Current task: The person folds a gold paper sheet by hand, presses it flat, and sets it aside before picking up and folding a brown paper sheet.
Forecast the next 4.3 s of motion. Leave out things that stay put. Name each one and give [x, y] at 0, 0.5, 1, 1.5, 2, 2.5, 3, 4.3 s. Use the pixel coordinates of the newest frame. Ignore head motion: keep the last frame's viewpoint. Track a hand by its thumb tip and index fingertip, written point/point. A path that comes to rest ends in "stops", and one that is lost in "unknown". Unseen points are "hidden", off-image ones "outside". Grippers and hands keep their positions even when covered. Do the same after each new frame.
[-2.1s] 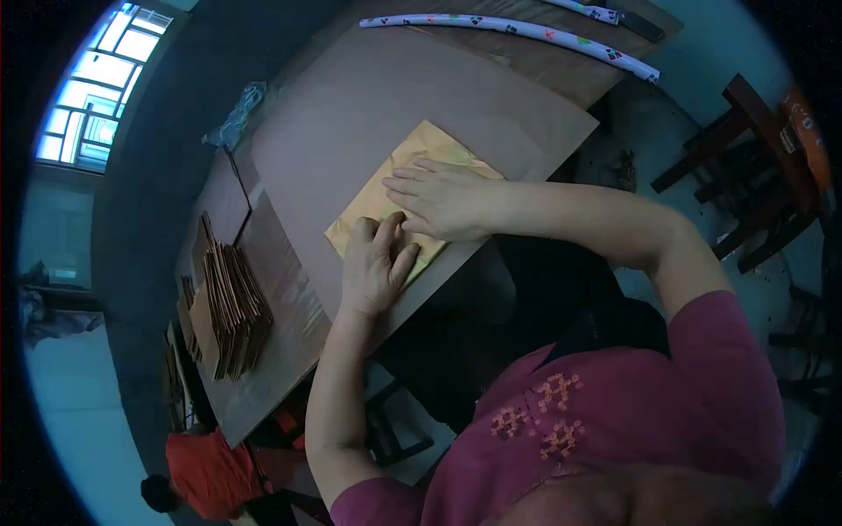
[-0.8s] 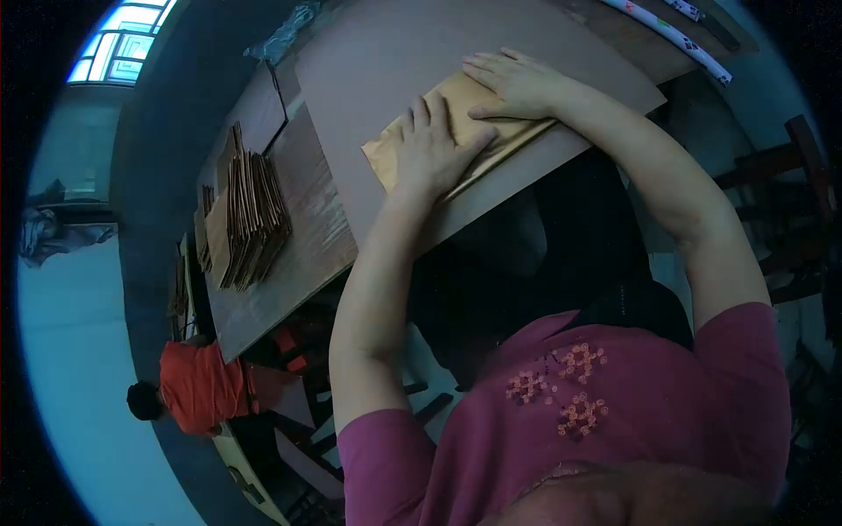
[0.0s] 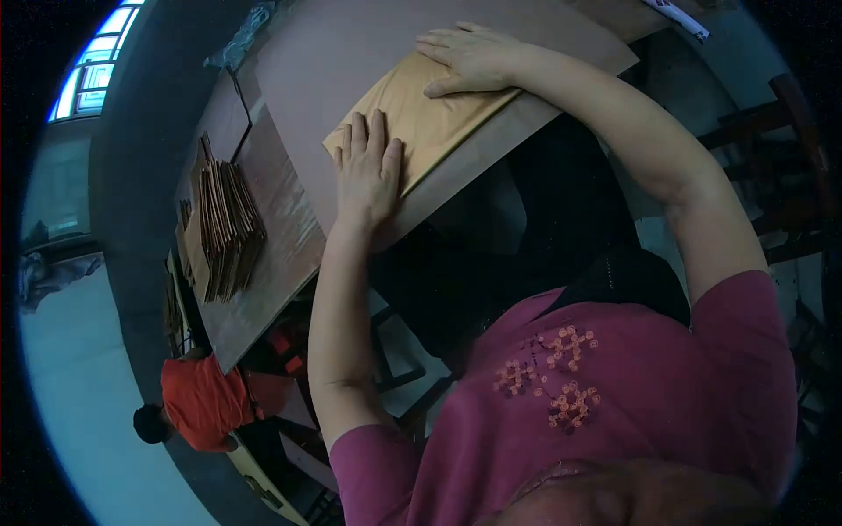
folded gold paper sheet: [416, 121] [411, 114] [431, 100] [416, 104] [420, 109] [421, 113] [415, 126] [409, 118]
left hand: [396, 142]/[373, 114] [426, 153]/[373, 114] [428, 159]/[379, 111] [430, 157]/[371, 113] [436, 172]/[372, 113] [410, 208]/[385, 122] [395, 201]/[380, 143] [377, 203]/[370, 203]

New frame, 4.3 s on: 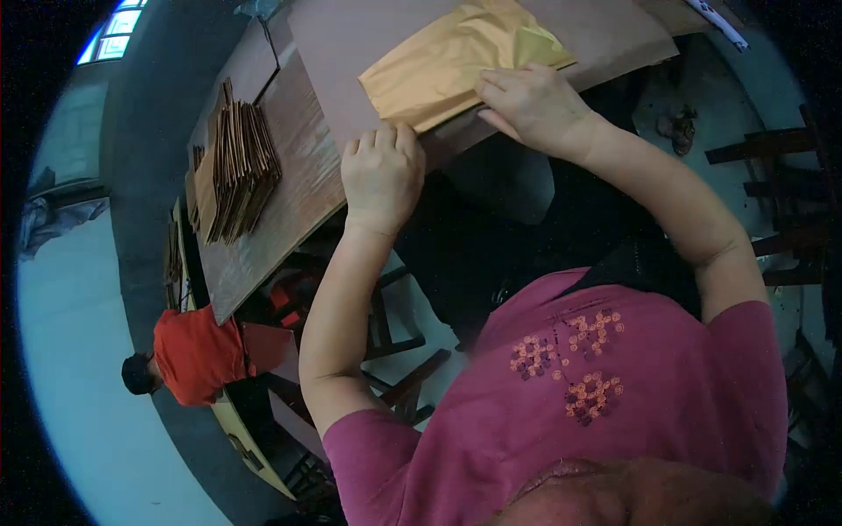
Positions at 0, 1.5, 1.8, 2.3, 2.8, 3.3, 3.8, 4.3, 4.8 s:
folded gold paper sheet: [458, 63] outside [384, 20] [423, 55] [408, 116] [108, 155] [213, 170] [206, 170] [203, 173]
left hand: [412, 144]/[405, 142] [249, 110]/[253, 86] [258, 91]/[292, 53] [321, 67]/[342, 51] [338, 144]/[336, 79] [87, 218]/[75, 205] [212, 200]/[213, 179] [212, 175]/[199, 165] [226, 159]/[225, 162]
right hand: [494, 116]/[483, 89] outside outside outside [445, 54]/[425, 42] outside [565, 13]/[559, 16] [576, 33]/[573, 36] [592, 44]/[586, 49]

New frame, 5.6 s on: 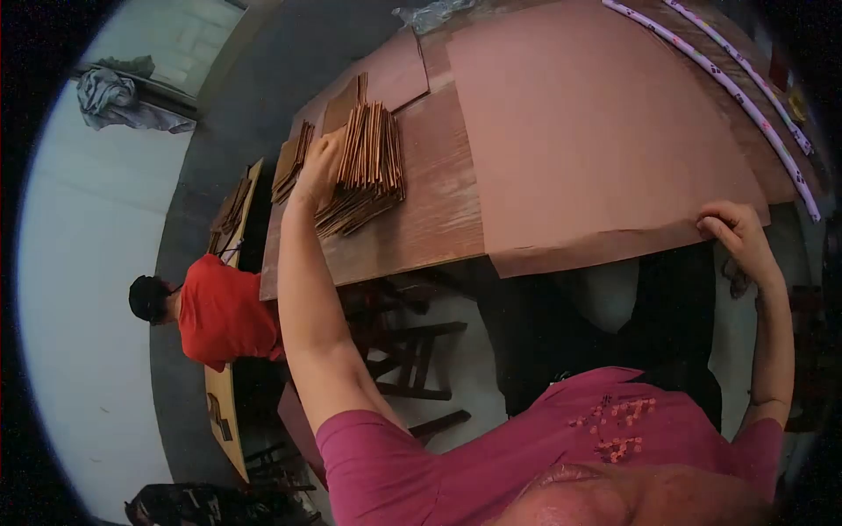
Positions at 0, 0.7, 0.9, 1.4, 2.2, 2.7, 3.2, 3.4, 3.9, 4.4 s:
folded gold paper sheet: [330, 158] [347, 127] [347, 131] [318, 166] stops
large brown paper sheet: [589, 129] [589, 129] [589, 129] [616, 140] [597, 108] [583, 106] [604, 107] [593, 105] [591, 100] [606, 108]
left hand: [338, 144]/[329, 139] [342, 114]/[376, 124] [370, 127]/[355, 122] [587, 184]/[582, 134] [649, 230]/[632, 152] [623, 230]/[610, 174] [612, 223]/[595, 172] [603, 214]/[584, 166] [589, 202]/[571, 172] [594, 216]/[583, 167]
right hand: [709, 218]/[704, 219] [701, 193]/[697, 189] [724, 193]/[719, 188] [787, 212]/[778, 207] [761, 207]/[763, 196] [716, 199]/[715, 172] [721, 211]/[724, 182] [718, 204]/[721, 175] [717, 191]/[717, 171] [717, 180]/[719, 163]

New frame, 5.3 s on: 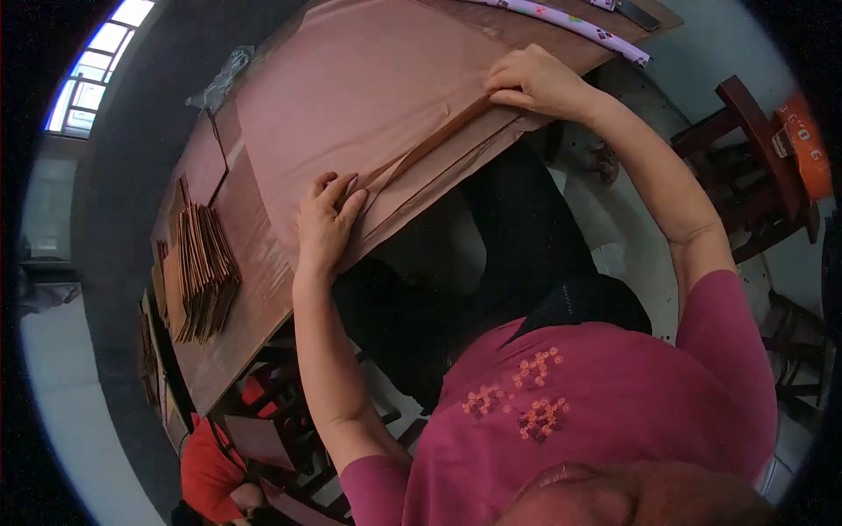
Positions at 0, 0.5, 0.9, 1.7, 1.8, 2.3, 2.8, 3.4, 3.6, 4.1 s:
large brown paper sheet: [362, 99] [357, 96] [357, 87] [370, 79] [369, 79] [369, 74] [371, 73] [367, 70] [364, 71] [359, 84]
left hand: [360, 192]/[350, 178] [366, 196]/[354, 182] [347, 183]/[341, 182] [351, 176]/[350, 164] [350, 176]/[348, 163] [353, 171]/[354, 158] stops
right hand: [497, 102]/[491, 90] [494, 90]/[487, 82] [498, 81]/[490, 72] [526, 78]/[519, 65] [522, 77]/[519, 69] [513, 64]/[511, 59] [512, 71]/[498, 61] [491, 68]/[489, 60] [490, 70]/[493, 60] [488, 140]/[486, 136]

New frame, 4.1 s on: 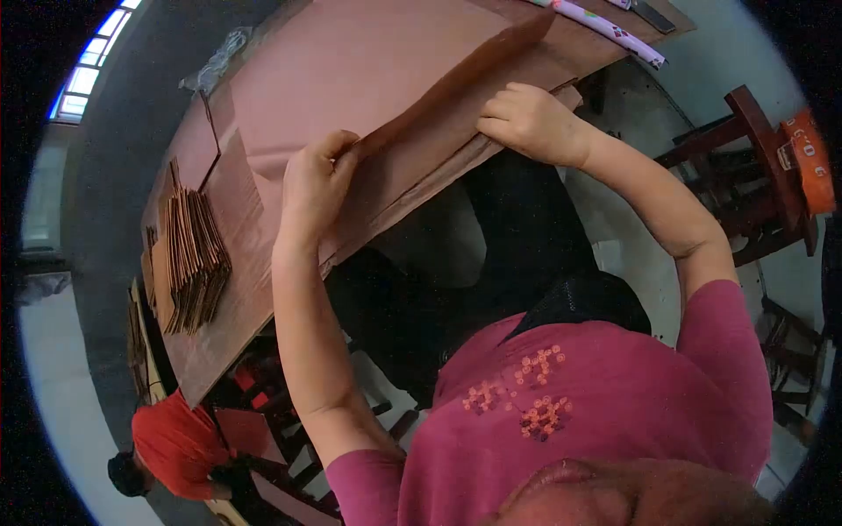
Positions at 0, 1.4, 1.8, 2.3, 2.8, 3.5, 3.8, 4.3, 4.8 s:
large brown paper sheet: [362, 66] [406, 60] [415, 58] [409, 63] [399, 70] [397, 63] [403, 57] [419, 50] [420, 49]
purple patterned roll: [585, 18] [585, 18] [585, 18] [585, 18] [585, 18] outside outside outside outside
left hand: [352, 152]/[352, 142] [376, 193]/[379, 177] [377, 189]/[378, 173] [432, 158]/[445, 121] [472, 133]/[481, 106] [458, 123]/[467, 102] [469, 117]/[465, 98] [519, 105]/[493, 93] [512, 96]/[498, 96]
right hand: [496, 131]/[494, 127] [529, 110]/[525, 106] [587, 70]/[583, 42] [586, 81]/[565, 61] [565, 98]/[548, 82] [611, 29]/[614, 15] [612, 27]/[616, 10] [575, 60]/[570, 59] [575, 67]/[571, 62]

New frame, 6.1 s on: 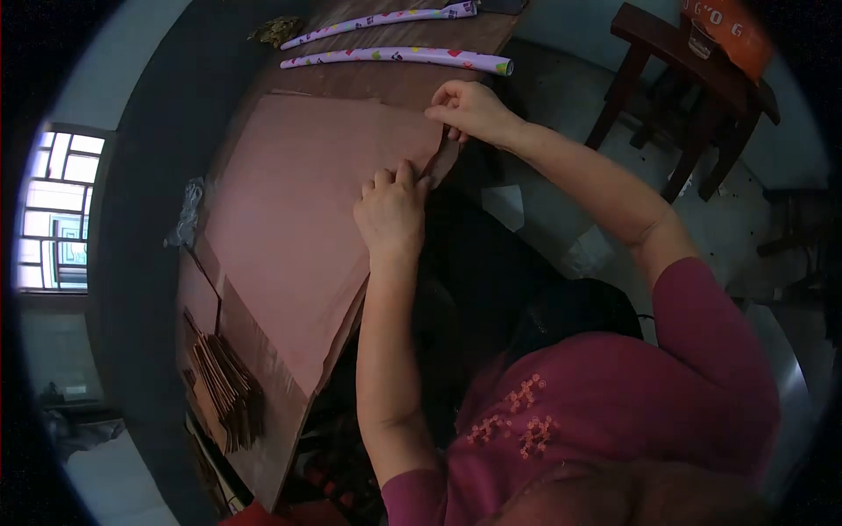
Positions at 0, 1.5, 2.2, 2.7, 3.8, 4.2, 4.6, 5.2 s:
large brown paper sheet: [313, 200] [303, 248] [307, 246] [302, 242] [297, 240] [304, 234] [307, 237] [304, 256]
purple patterned roll: [397, 54] [397, 54] [397, 54] [397, 54] [397, 54] [397, 54] [397, 54] [353, 58]
left hand: [424, 181]/[403, 170] [372, 295]/[347, 272] [366, 284]/[356, 273] [343, 280]/[346, 278] [339, 278]/[341, 279] [352, 286]/[339, 260] [367, 310]/[355, 286] [383, 331]/[367, 304]
right hand: [433, 108]/[432, 110] [435, 102]/[431, 97] [418, 110]/[420, 106] [408, 121]/[409, 100] [386, 207]/[375, 199] [402, 212]/[400, 210] [422, 231]/[425, 221] [410, 61]/[418, 47]

